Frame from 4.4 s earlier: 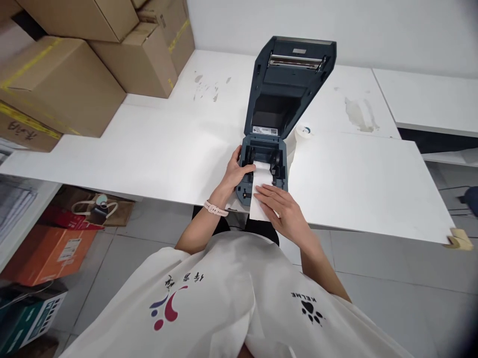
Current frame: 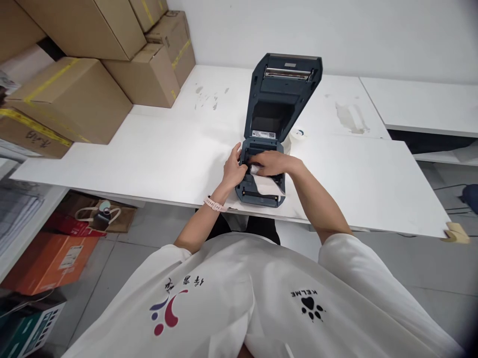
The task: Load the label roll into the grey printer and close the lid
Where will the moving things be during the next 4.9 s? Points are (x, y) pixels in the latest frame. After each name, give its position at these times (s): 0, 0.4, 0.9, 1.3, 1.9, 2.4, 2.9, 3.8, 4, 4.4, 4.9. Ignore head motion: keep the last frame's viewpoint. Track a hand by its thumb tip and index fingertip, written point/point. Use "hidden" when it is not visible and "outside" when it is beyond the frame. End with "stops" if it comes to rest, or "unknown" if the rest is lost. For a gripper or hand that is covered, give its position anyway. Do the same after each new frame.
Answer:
grey label printer lid: (280, 96) (280, 96) (280, 96) (280, 96) (280, 96) (280, 96) (280, 96) (280, 96) (280, 96) (280, 95) (266, 166)
large white label roll: (297, 137) (297, 137) (299, 138) (306, 131) (258, 160) (262, 162) (262, 162) (262, 162) (262, 162) (262, 162) hidden
small white label roll: (258, 168) (309, 169) (302, 167) stops
left hand: (247, 167)/(241, 141) (248, 167)/(241, 143) (245, 169)/(239, 144) (246, 169)/(237, 144) (246, 168)/(238, 144) (248, 167)/(243, 146) (248, 168)/(244, 145) (249, 167)/(244, 144) (253, 175)/(242, 156) (253, 192)/(236, 172) (242, 173)/(233, 162)
right hand: (256, 173)/(250, 168) (304, 176)/(303, 166) (294, 145)/(301, 128) (301, 129)/(294, 133) (256, 172)/(253, 158) (250, 203)/(248, 190) (251, 202)/(248, 192) (247, 205)/(244, 192) (248, 209)/(244, 196) (360, 44)/(330, 44) (282, 182)/(289, 166)

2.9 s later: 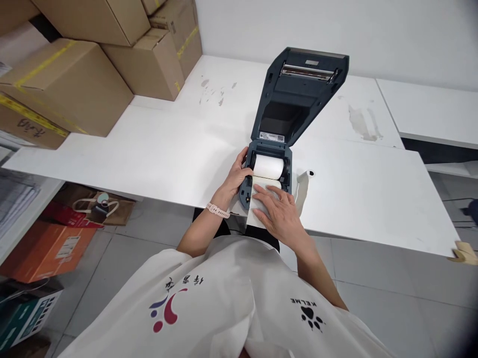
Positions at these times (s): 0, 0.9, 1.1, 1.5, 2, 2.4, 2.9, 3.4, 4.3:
grey label printer lid: (295, 95) (295, 95) (295, 95) (294, 95) (272, 172) (271, 173) (271, 172) (271, 173) (281, 162)
left hand: (253, 172)/(250, 146) (254, 171)/(250, 146) (259, 181)/(247, 158) (258, 200)/(240, 176) (247, 179)/(237, 165) (257, 188)/(249, 170) (251, 202)/(243, 195) (256, 217)/(245, 233) (244, 181)/(248, 160)
right hand: (255, 209)/(252, 198) (251, 212)/(248, 198) (251, 218)/(248, 202) (398, 43)/(359, 41) (291, 193)/(299, 175) unknown

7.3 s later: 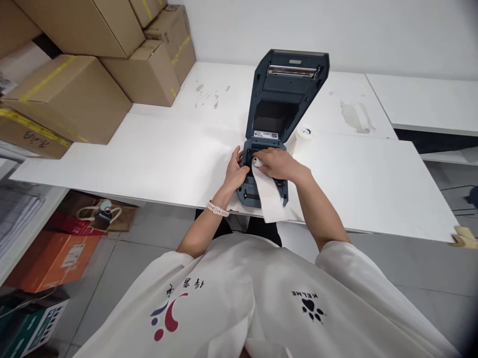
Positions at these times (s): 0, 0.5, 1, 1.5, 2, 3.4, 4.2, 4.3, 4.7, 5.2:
grey label printer lid: (285, 94) (285, 94) (285, 94) (285, 94) (285, 94) (266, 169) (267, 169) (268, 168) (286, 114) (285, 94)
left hand: (248, 170)/(240, 144) (254, 167)/(244, 146) (255, 167)/(244, 145) (258, 163)/(243, 145) (258, 202)/(239, 175) (242, 206)/(241, 212) (251, 205)/(243, 222) (237, 198)/(238, 214) (255, 168)/(245, 150) (248, 171)/(248, 146)
right hand: (262, 166)/(252, 158) (258, 205)/(251, 190) (248, 220)/(249, 189) (247, 227)/(248, 192) (343, 55)/(354, 30) (282, 197)/(268, 189) (272, 200)/(276, 182) (278, 203)/(291, 180) (320, 119)/(346, 71) (279, 133)/(269, 129)

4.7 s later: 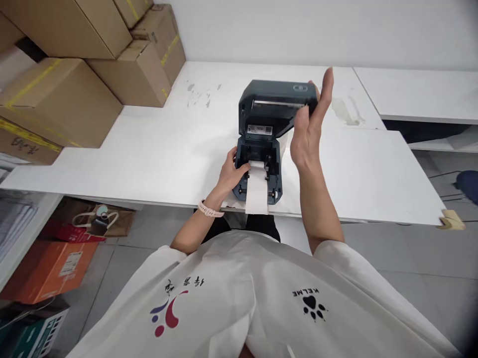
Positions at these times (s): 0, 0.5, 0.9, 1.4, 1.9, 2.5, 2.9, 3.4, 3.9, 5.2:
grey label printer lid: (275, 107) (273, 89) (273, 89) (273, 89) (273, 89) (273, 89) (273, 89) (273, 89) (273, 89) (260, 163)
large white label roll: (293, 129) (293, 129) (293, 129) (293, 129) (295, 129) (256, 153) (256, 158) stops
small white label roll: (257, 165) (257, 165) (257, 167) (299, 157) stops
left hand: (249, 163)/(238, 146) (242, 167)/(241, 143) (241, 167)/(241, 142) (241, 167)/(238, 143) (241, 167)/(239, 143) (242, 167)/(240, 142) (242, 167)/(240, 143) (244, 164)/(239, 142) (249, 172)/(237, 154) (243, 172)/(231, 155)
right hand: (306, 110)/(327, 62) (269, 127)/(260, 124) (253, 173)/(243, 166) (294, 165)/(295, 151) (284, 134)/(290, 125) (259, 167)/(252, 152) (253, 166)/(247, 151) (252, 198)/(242, 185) (252, 197)/(243, 186) (273, 177)/(260, 166)

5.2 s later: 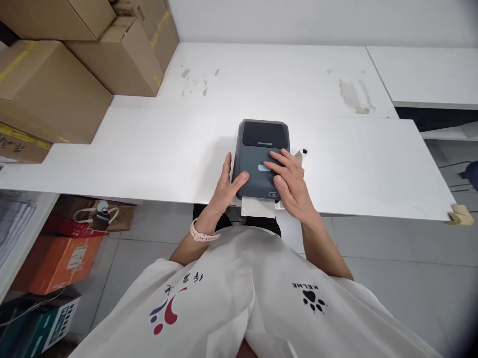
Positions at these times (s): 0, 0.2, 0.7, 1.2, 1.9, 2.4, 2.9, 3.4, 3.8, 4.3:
grey label printer lid: (262, 160) (261, 160) (261, 161) (261, 160) (264, 159) (279, 77) (265, 75) stops
large white label roll: (259, 154) (259, 154) (259, 154) (259, 154) (259, 154) (259, 154) (257, 153) (307, 132) (303, 110) (293, 122)
left hand: (244, 170)/(230, 151) (249, 177)/(238, 160) (234, 197)/(235, 200) (248, 205)/(244, 226) (228, 183)/(232, 162) (246, 162)/(239, 140) (242, 162)/(241, 138) (238, 163)/(234, 138) stops
right hand: (277, 177)/(262, 164) (275, 182)/(263, 162) (274, 183)/(268, 164) (265, 185)/(260, 175) (291, 194)/(297, 163) (309, 54)/(339, 15) (250, 156)/(248, 141) (295, 148)/(299, 96) (289, 115)/(303, 90) (294, 164)/(293, 153)

